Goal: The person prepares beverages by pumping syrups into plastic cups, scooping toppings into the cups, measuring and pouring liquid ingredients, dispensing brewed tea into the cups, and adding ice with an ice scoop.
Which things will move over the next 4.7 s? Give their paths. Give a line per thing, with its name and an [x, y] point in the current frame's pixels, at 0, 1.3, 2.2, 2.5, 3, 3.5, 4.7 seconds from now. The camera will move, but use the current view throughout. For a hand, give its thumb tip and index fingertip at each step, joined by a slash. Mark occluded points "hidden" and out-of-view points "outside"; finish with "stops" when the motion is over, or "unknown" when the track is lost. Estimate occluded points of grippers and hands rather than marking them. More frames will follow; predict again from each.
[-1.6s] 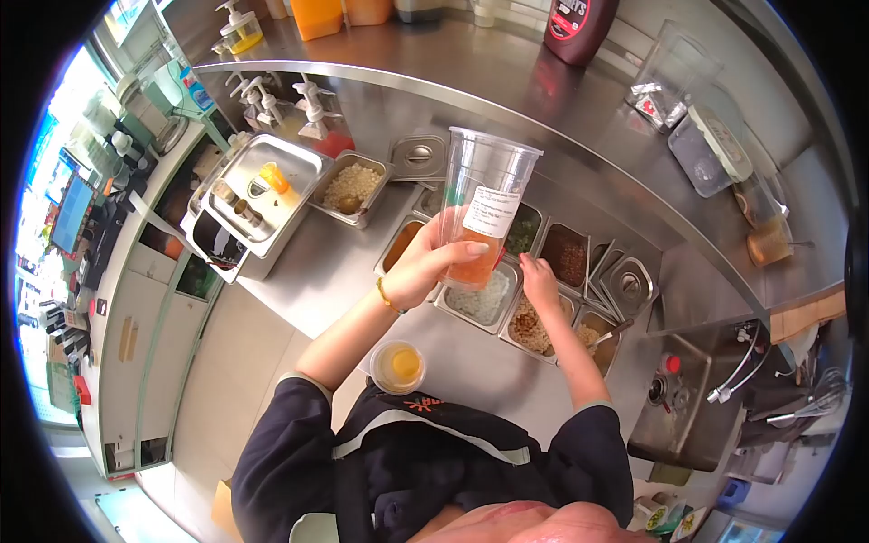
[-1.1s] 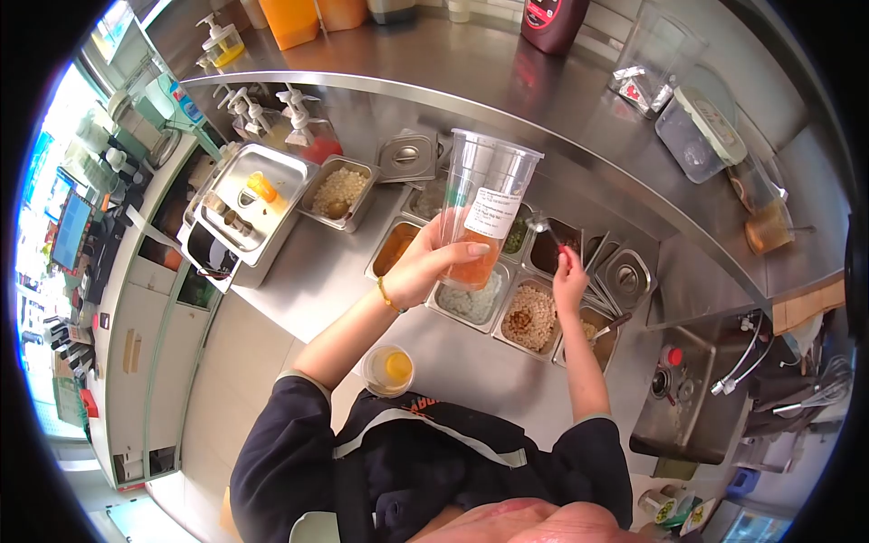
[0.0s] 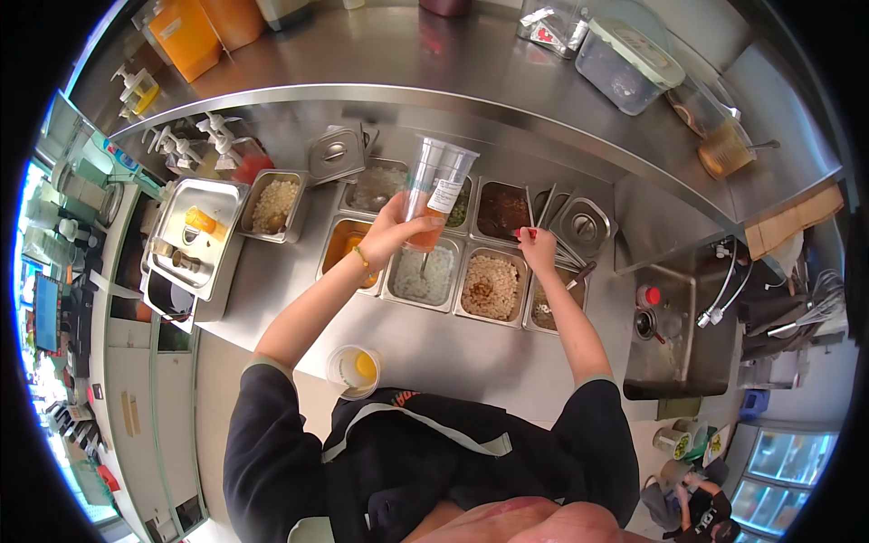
clear plastic cup with reddish-orange syrup: [436, 193] [446, 190] [491, 190] [470, 179] [331, 236] [236, 275] [249, 306]
clear plastic cup with yellow syrup: [354, 369] [354, 369] [354, 369] [354, 369] [354, 369] [337, 308] [327, 291]
red-handled metal spoon: [508, 231] [519, 235] [528, 199] [566, 183] [499, 247] stops
left hand: [436, 222]/[431, 201] [434, 226]/[423, 192] [472, 217]/[472, 188] [465, 219]/[463, 188] [341, 283]/[367, 241] [268, 303]/[253, 265] [348, 361]/[302, 253]
right hand: [521, 227]/[520, 232] [529, 232]/[524, 236] [538, 213]/[538, 201] [591, 206]/[590, 198] [406, 381]/[399, 308] [323, 343]/[349, 298] [385, 326]/[390, 269]

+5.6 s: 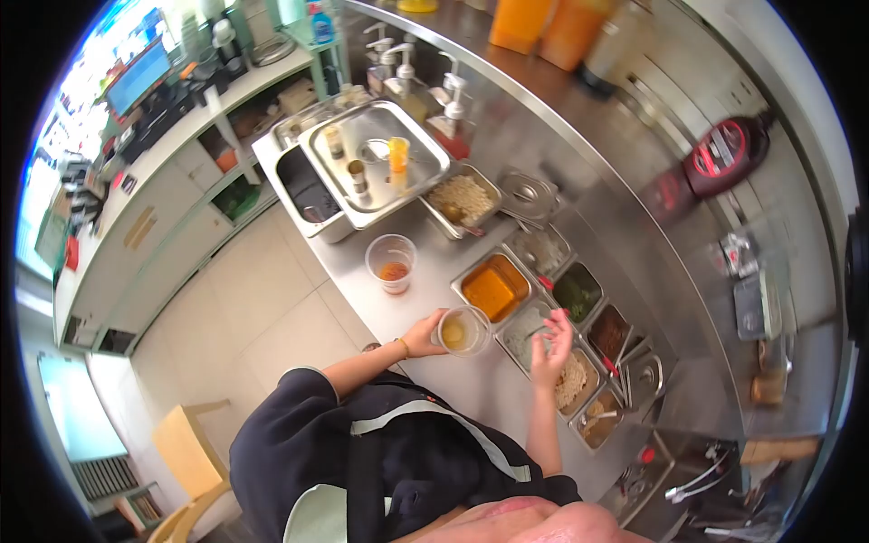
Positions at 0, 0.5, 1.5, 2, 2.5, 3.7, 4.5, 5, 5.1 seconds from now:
clear plastic cup with yellow syrup: [462, 331] [420, 293] stops
orange syrup squeeze bottle: [521, 22] [521, 22] outside [588, 31] outside outside outside hidden hidden
translucent white squeeze bottle: outside outside outside outside [562, 10] outside outside outside outside
left hand: [452, 352]/[455, 310] [273, 254]/[275, 255] [352, 122]/[363, 114] [343, 125]/[358, 115] [311, 96]/[317, 81] [300, 48]/[312, 44] [300, 54]/[309, 48] [296, 59]/[300, 55] [296, 60]/[299, 57]
right hand: [535, 335]/[559, 311] [520, 158]/[526, 142] [496, 18]/[547, 22] [575, 71]/[628, 69] outside outside outside outside outside

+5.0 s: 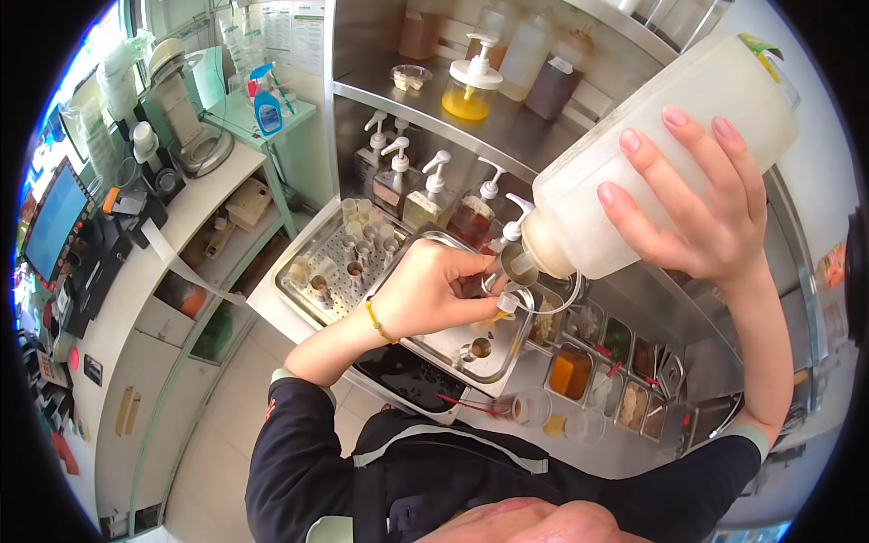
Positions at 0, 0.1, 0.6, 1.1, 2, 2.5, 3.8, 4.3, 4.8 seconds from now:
translucent white squeeze bottle: [654, 163] [656, 163] [665, 164] [649, 145] [672, 186] [686, 179] [705, 228] [679, 235] [671, 296]
steel jigger: [511, 267] [511, 270] [514, 273] [506, 265] [532, 274] [541, 290] [567, 289] [569, 282] [551, 132]
left hand: [492, 299]/[488, 287] [493, 301]/[489, 291] [496, 303]/[493, 293] [527, 278]/[516, 232] [571, 308]/[536, 192] [569, 322]/[521, 199] [596, 309]/[543, 203] [595, 304]/[542, 197] [574, 154]/[520, 98]
right hand: [634, 179]/[621, 186] [634, 183]/[622, 190] [641, 190]/[631, 180] [611, 167]/[596, 173] [667, 237]/[658, 165] [700, 220]/[685, 139] [759, 242]/[739, 175] [725, 232]/[697, 207] [694, 305]/[669, 270]

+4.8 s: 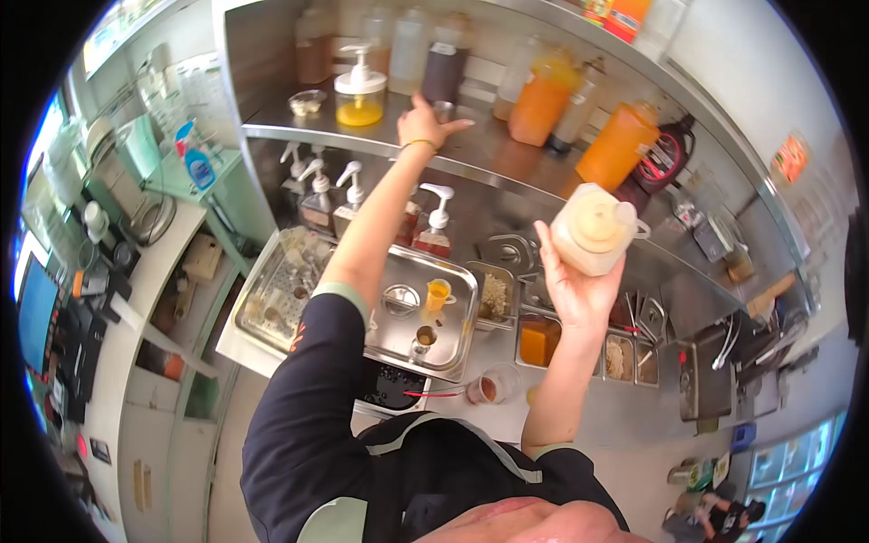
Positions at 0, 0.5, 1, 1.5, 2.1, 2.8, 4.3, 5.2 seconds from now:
translucent white squeeze bottle: [595, 231] [579, 249] [592, 255] [560, 244] [535, 253] [486, 266] [574, 240] [562, 156]
steel jigger: [443, 114] [438, 123] [438, 123] [438, 123] [438, 123] [438, 123] [461, 132] [488, 245]
left hand: [470, 127]/[408, 91] [585, 229]/[598, 227] [508, 248]/[507, 233] [463, 329]/[469, 317] [380, 299]/[364, 273] [368, 289]/[375, 273] [479, 148]/[458, 145] [496, 275]/[479, 255]
right hand: [622, 233]/[584, 205] [612, 252]/[573, 222] [623, 249]/[591, 226] [576, 240]/[556, 212] [549, 250]/[565, 219] [476, 274]/[509, 238] [611, 237]/[573, 213] [543, 113]/[563, 70]

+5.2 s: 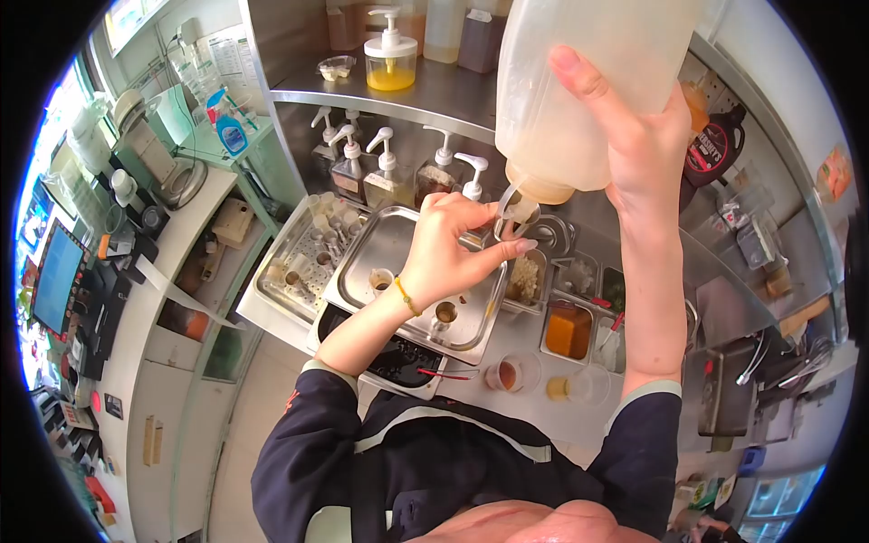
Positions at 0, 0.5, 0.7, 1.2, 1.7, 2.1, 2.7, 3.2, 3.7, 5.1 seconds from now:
clear plastic cup with yellow syrup: [576, 387] [576, 387] [576, 387] [576, 387] [574, 386] [573, 386] [572, 385] [616, 357] [628, 350] [558, 285]
translucent white squeeze bottle: [587, 84] [615, 79] [635, 77] [620, 100] [540, 47] [551, 45] [545, 61] [541, 75] stops
steel jigger: [513, 217] [512, 217] [512, 215] [503, 182] [452, 120] [451, 169] [563, 274] [637, 371] [653, 365] [525, 275]
left hand: [521, 252]/[503, 228] [523, 248]/[504, 231] [516, 249]/[503, 228] [516, 216]/[501, 196] [475, 150]/[446, 142] [451, 172]/[446, 171] [568, 309]/[561, 299] [631, 368]/[650, 359] [647, 364]/[661, 363] [513, 303]/[520, 265]
right hand: [570, 53]/[596, 13] [606, 34]/[620, 1] [647, 38]/[647, 6] [646, 70]/[623, 64] [560, 40]/[532, 34] [573, 72]/[543, 54] [560, 409]/[599, 373] [605, 377]/[641, 350] [628, 358]/[662, 340] [540, 313]/[577, 267]

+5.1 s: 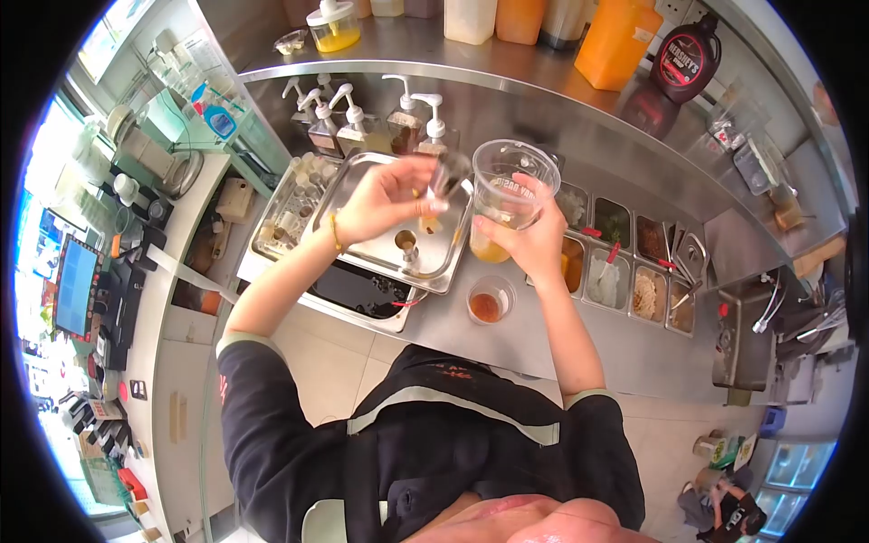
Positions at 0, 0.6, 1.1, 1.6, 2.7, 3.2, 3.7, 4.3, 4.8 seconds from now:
clear plastic cup with yellow syrup: [506, 198] [494, 163] [557, 169] [639, 201] [659, 246] [648, 221] [645, 221] [641, 221] [650, 217]
steel jigger: [447, 182] [362, 179] stops
left hand: [437, 210]/[444, 174] [360, 192]/[370, 167] [546, 245]/[530, 120] [655, 255]/[643, 167] [658, 259]/[664, 213] [632, 239]/[648, 202] [628, 238]/[641, 202] [622, 241]/[636, 202] [624, 229]/[645, 200]
right hand: [478, 223]/[517, 175] [454, 186]/[528, 149] [559, 174]/[566, 154] [655, 241]/[657, 240] [657, 244]/[663, 254] [654, 248]/[658, 252] [665, 243]/[668, 250] [653, 259]/[654, 257] [659, 253]/[663, 260]

